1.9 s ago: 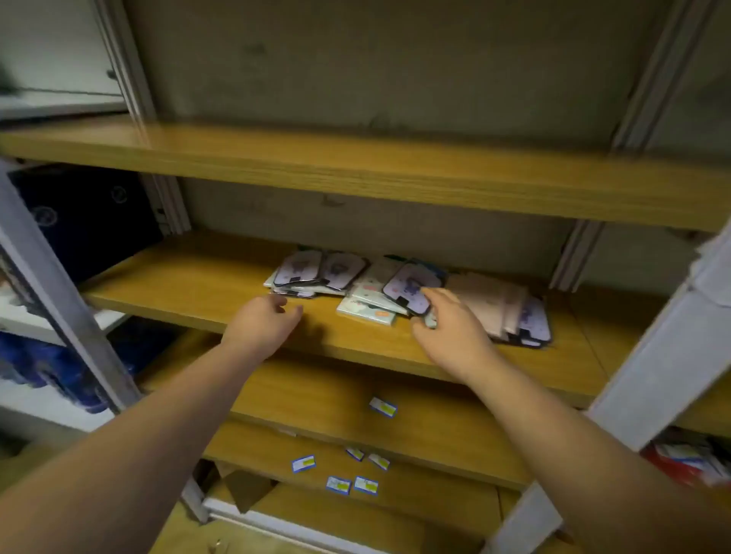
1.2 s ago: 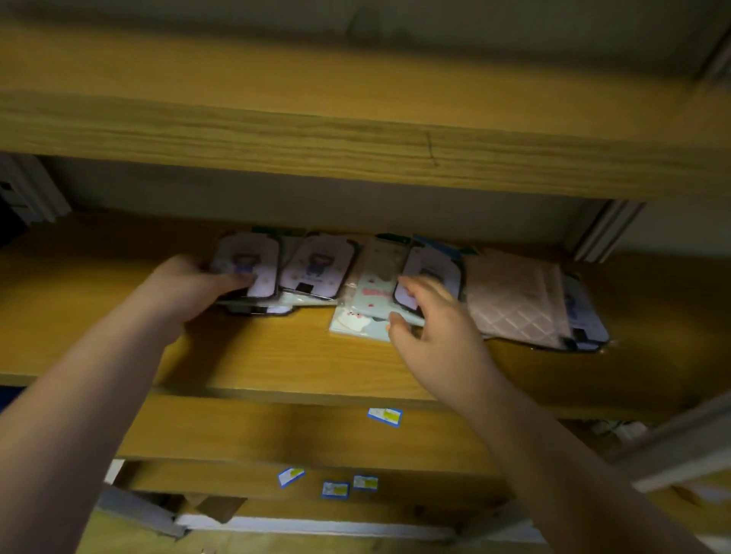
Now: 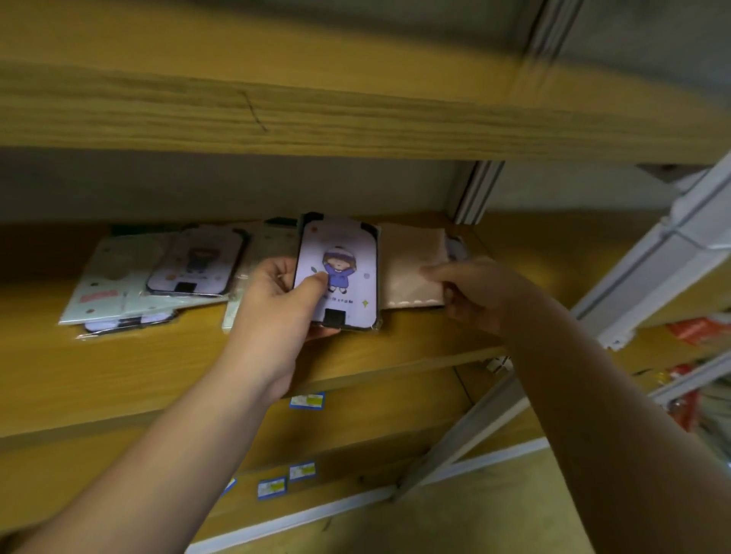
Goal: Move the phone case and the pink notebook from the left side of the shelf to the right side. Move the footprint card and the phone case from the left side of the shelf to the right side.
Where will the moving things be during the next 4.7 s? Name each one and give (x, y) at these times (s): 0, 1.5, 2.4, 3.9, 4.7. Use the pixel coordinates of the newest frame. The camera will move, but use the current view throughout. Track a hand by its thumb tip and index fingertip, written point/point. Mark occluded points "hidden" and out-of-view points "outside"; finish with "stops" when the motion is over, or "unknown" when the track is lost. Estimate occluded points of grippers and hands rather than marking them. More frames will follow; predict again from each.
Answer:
purple cartoon phone case: (336, 272) outside (679, 256) (641, 256) (641, 256)
pink quilted notebook: (411, 266) outside outside outside hidden
left hand: (321, 271)/(313, 265) outside (681, 259)/(663, 243) (698, 284)/(669, 260) (698, 487)/(637, 425)
right hand: (420, 274)/(425, 274) outside outside outside/(728, 249) (711, 423)/(676, 360)

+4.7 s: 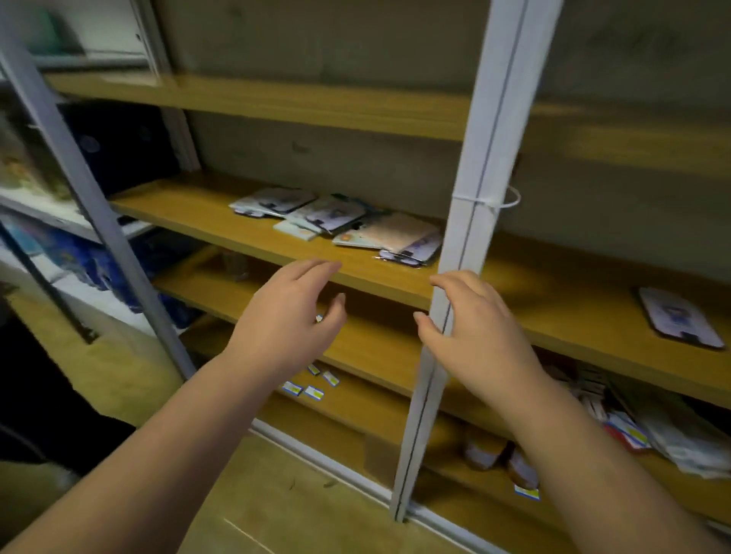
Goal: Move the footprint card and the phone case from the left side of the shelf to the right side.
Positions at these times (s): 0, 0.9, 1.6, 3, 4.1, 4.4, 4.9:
green footprint card with bear: (256, 202) (256, 202) (266, 198) (267, 192) (323, 261) (449, 305) (614, 306)
purple cartoon phone case: (333, 212) (333, 212) (333, 212) (333, 209) (423, 297) (609, 375) outside
left hand: (341, 293)/(338, 260) (232, 210)/(225, 189) (257, 197)/(243, 203) (249, 190)/(250, 190) (296, 266)/(297, 251) (418, 306)/(426, 279) (596, 305)/(594, 283)
right hand: (416, 310)/(427, 273) (301, 228)/(310, 207) (289, 214)/(301, 200) (337, 215)/(339, 219) (452, 307)/(451, 296) (658, 414)/(619, 392) outside

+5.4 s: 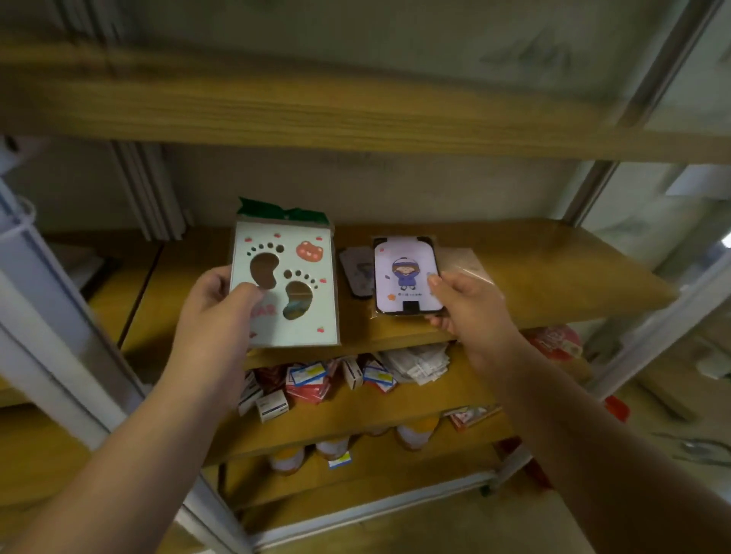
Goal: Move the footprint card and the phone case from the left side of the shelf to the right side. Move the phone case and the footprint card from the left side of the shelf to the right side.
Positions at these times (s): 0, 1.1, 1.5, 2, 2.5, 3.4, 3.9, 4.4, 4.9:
green footprint card with bear: (286, 278) (449, 257) (543, 266) (557, 261) stops
purple cartoon phone case: (407, 275) (376, 268) stops
left hand: (262, 283)/(253, 265) (457, 256)/(446, 244) (561, 262)/(545, 249) (561, 259)/(544, 247) (438, 278)/(409, 261) outside outside outside outside
right hand: (431, 277)/(427, 275) (563, 284)/(565, 255) (649, 298)/(651, 269) (649, 300)/(650, 267) (510, 280)/(507, 250) outside outside outside outside

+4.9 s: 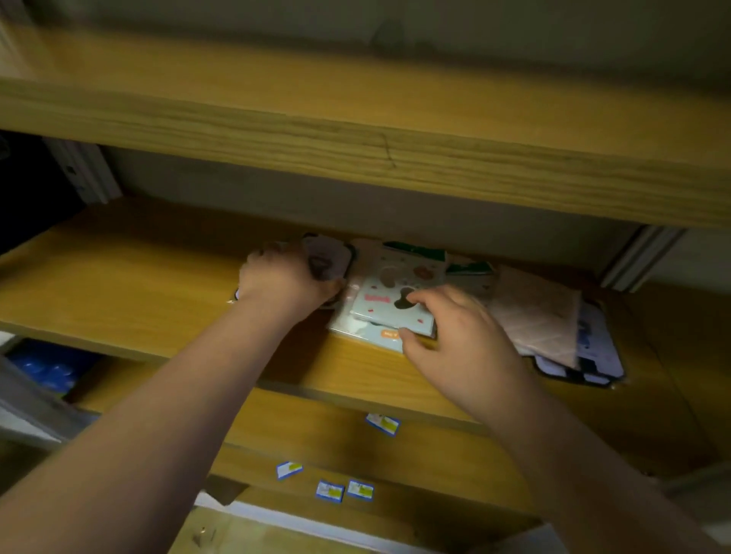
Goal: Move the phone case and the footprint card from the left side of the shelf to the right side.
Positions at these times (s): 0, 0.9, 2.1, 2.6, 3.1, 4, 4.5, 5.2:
purple cartoon phone case: (324, 260) (298, 282) outside outside outside outside stops
green footprint card with bear: (397, 287) (395, 287) outside outside outside outside outside outside
left hand: (345, 281)/(302, 253) (280, 279)/(275, 270) outside outside outside outside outside outside
right hand: (403, 326)/(407, 291) (382, 300)/(418, 291) outside unknown

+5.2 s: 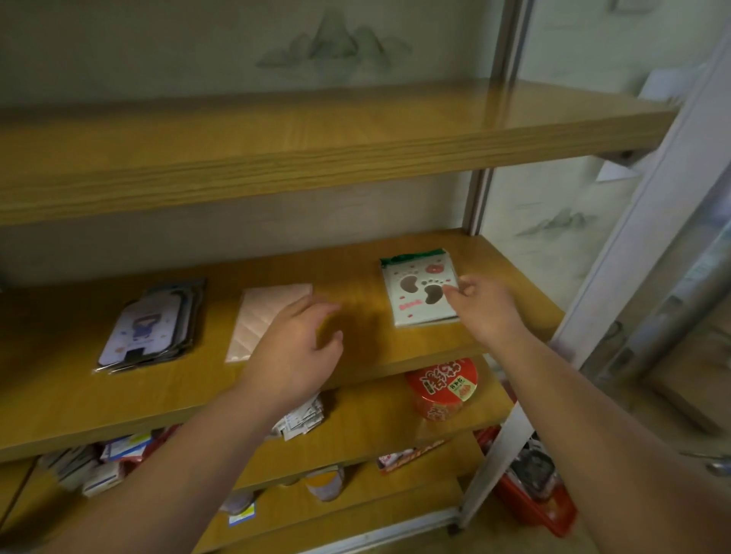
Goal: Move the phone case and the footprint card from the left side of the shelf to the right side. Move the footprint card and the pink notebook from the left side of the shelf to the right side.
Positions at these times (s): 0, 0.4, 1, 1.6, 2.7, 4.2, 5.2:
left hand: (339, 330)/(338, 302) (311, 332)/(311, 302) (92, 405)/(80, 359) outside outside outside outside
right hand: (447, 283)/(454, 277) (416, 303)/(429, 285) (168, 370)/(176, 336) outside outside outside outside

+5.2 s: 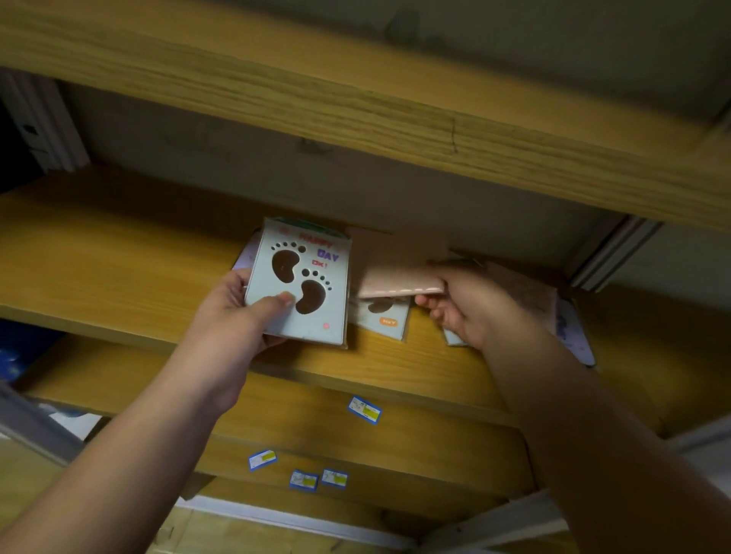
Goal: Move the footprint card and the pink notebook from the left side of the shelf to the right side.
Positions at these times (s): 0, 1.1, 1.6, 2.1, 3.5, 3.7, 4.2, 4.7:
Happy Day footprint card: (299, 282) outside outside outside outside outside outside outside
pink quilted notebook: (399, 265) outside outside outside outside stops
left hand: (288, 297)/(280, 275) outside outside outside outside outside outside outside
right hand: (428, 269)/(414, 277) outside outside outside outside outside outside outside

